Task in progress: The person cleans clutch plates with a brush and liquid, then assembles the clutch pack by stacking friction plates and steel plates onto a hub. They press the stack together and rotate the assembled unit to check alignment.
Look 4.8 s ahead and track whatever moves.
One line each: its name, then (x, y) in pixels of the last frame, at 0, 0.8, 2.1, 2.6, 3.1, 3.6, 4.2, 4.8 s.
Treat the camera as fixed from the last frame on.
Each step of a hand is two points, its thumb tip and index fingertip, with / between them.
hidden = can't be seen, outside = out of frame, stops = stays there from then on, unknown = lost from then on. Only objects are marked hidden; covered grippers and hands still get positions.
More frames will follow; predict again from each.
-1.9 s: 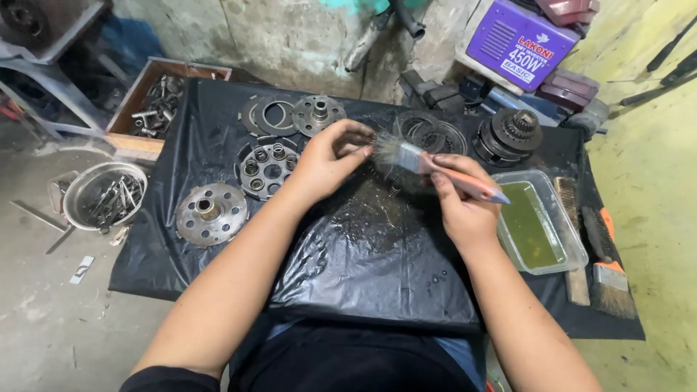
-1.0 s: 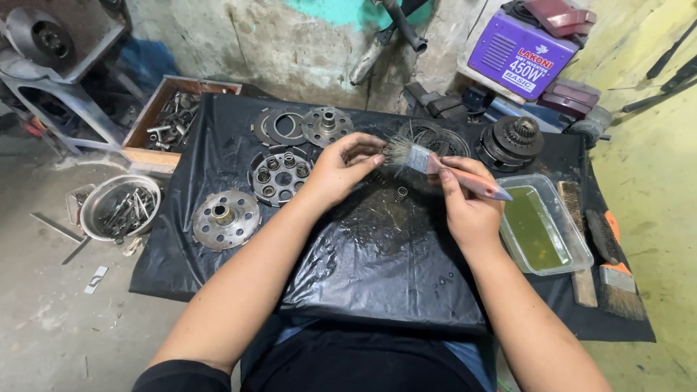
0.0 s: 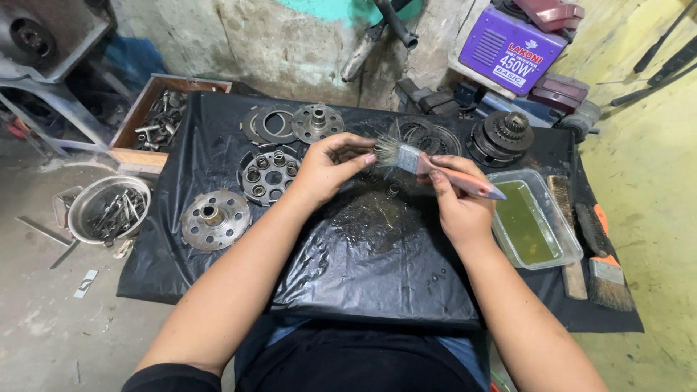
pink-handled paintbrush: (436, 168) (433, 171) (446, 161) (446, 160) (453, 159) (448, 160) (449, 160) (461, 155)
small coil spring: (374, 150) (369, 151) (373, 153) (368, 148) (332, 142) (281, 177) (287, 179) (292, 182)
left hand: (373, 158)/(374, 141) (370, 158)/(369, 146) (377, 166)/(380, 138) (379, 164)/(366, 152) (347, 147)/(343, 143) (273, 176)/(274, 173) (285, 184)/(285, 180) (367, 201)/(369, 188)
right hand: (432, 171)/(436, 166) (425, 173)/(428, 169) (458, 158)/(454, 154) (459, 157)/(454, 153) (458, 156)/(456, 151) (454, 157)/(451, 153) (460, 159)/(460, 154) (466, 155)/(466, 149)

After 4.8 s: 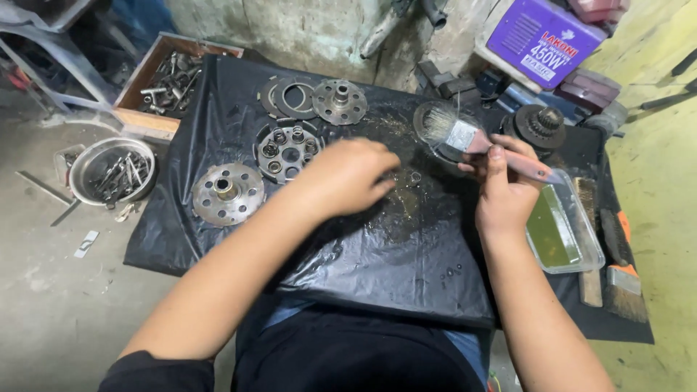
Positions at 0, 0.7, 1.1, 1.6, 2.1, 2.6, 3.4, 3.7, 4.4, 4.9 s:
pink-handled paintbrush: (491, 147) (492, 145) (473, 152) (466, 157) (464, 158) (462, 158) (468, 157) (472, 153) stops
small coil spring: (415, 177) (390, 142) (400, 128) (403, 131) (402, 132) (400, 130) (399, 135) (403, 135) (375, 107) (305, 146)
left hand: (389, 188)/(391, 174) (395, 154)/(391, 141) (398, 137)/(399, 116) (402, 141)/(403, 114) (398, 140)/(404, 120) (391, 143)/(399, 109) (395, 138)/(402, 127) (401, 140)/(405, 126) (381, 114)/(380, 94) (306, 150)/(312, 141)
right hand: (498, 147)/(497, 141) (509, 152)/(511, 146) (475, 155)/(481, 151) (464, 159)/(469, 155) (460, 160)/(465, 157) (456, 162)/(461, 159) (473, 156)/(473, 151) (485, 153)/(482, 145) (486, 149)/(486, 141) (482, 151)/(483, 146)

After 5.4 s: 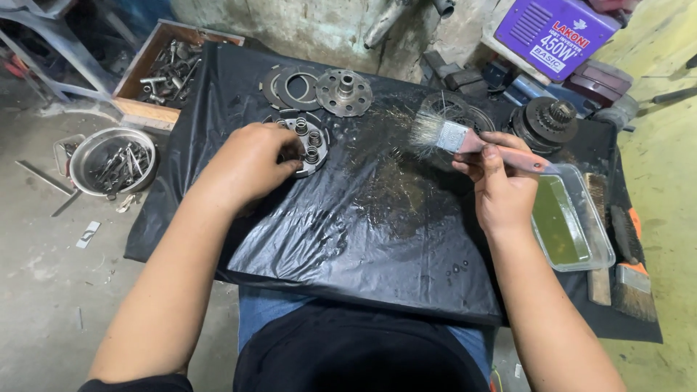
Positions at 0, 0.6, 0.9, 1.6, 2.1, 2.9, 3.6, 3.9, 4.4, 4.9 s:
pink-handled paintbrush: (481, 145) (480, 145) (479, 147) (482, 146) (495, 142) (498, 142) (485, 147) stops
small coil spring: (397, 155) (397, 155) (397, 155) (397, 155) (397, 155) (399, 128) (414, 123) (420, 127) (410, 120) (416, 126)
left hand: (295, 163)/(297, 152) (267, 143)/(270, 135) (263, 147)/(263, 140) (277, 144)/(272, 127) (392, 160)/(397, 150) (403, 144)/(407, 128) (413, 126)/(418, 111) (416, 134)/(419, 116) (407, 123)/(411, 110) (415, 136)/(413, 113)
right hand: (492, 145)/(492, 139) (491, 145)/(490, 139) (489, 146)/(490, 141) (491, 146)/(492, 141) (504, 143)/(506, 140) (518, 145)/(520, 139) (494, 148)/(496, 143) (484, 151)/(490, 147) (480, 152)/(484, 147) (478, 151)/(484, 147)

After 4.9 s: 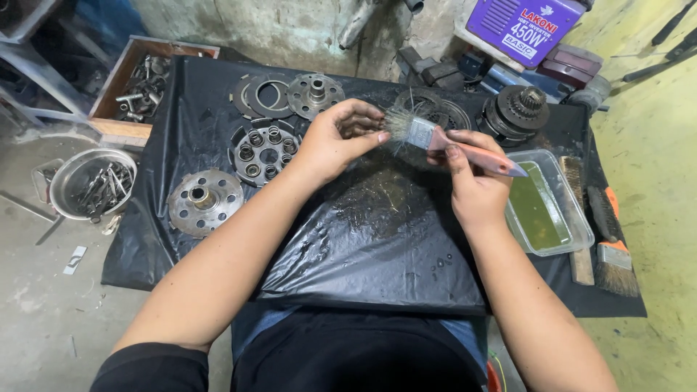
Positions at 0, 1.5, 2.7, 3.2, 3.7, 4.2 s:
small coil spring: (384, 126) (385, 124) (367, 105) (246, 139) (245, 161) hidden
left hand: (384, 136)/(380, 114) (384, 139)/(382, 113) (369, 116)/(369, 92) (244, 148)/(248, 137) (246, 169)/(245, 158) (246, 174)/(243, 159)

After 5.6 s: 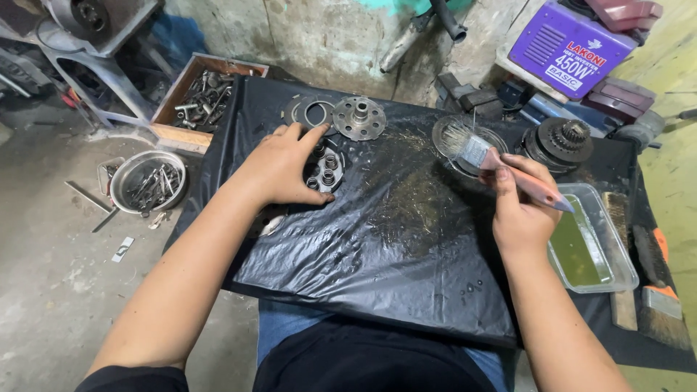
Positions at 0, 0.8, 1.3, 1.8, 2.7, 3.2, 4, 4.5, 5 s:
pink-handled paintbrush: (502, 164) (553, 153) (671, 212) (618, 215) (608, 239) (593, 246) stops
round clutch housing with spring seats: (314, 170) (354, 172) (382, 179) (396, 185) (394, 196) (412, 201) (432, 178) (427, 180) (431, 189)
left hand: (329, 203)/(327, 127) (363, 216)/(369, 128) (388, 227)/(396, 136) (399, 235)/(413, 136) (396, 245)/(413, 150) (409, 253)/(435, 155) (421, 238)/(430, 118) (426, 236)/(425, 130) (428, 237)/(425, 136)
right hand: (502, 168)/(508, 167) (563, 158)/(561, 149) outside/(696, 215) (636, 237)/(644, 228) (638, 271)/(629, 249) (562, 227)/(563, 209) (471, 171)/(464, 195) (468, 176)/(457, 172) (473, 186)/(474, 149)

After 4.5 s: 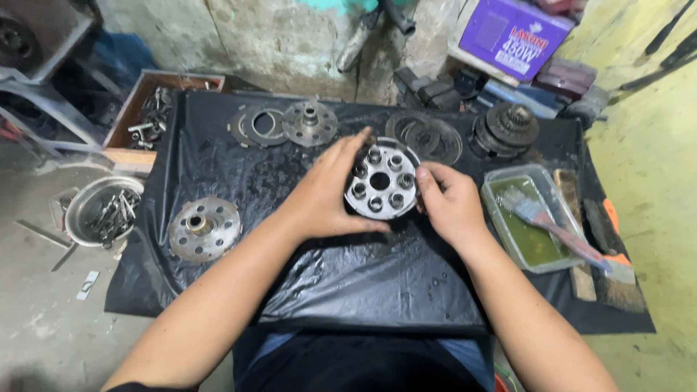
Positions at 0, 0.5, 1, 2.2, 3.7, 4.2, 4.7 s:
round clutch housing with spring seats: (381, 180) (383, 189) (383, 195) (385, 205) (383, 205) (375, 186) (366, 176)
left hand: (384, 237)/(370, 129) (386, 237)/(371, 136) (385, 245)/(375, 143) (383, 251)/(381, 151) (387, 252)/(381, 151) (384, 237)/(364, 134) (377, 222)/(347, 122)
right hand: (423, 170)/(413, 167) (422, 181)/(420, 144) (394, 219)/(380, 165) (384, 243)/(368, 188) (407, 228)/(384, 179) (428, 208)/(406, 157) (417, 205)/(409, 155)

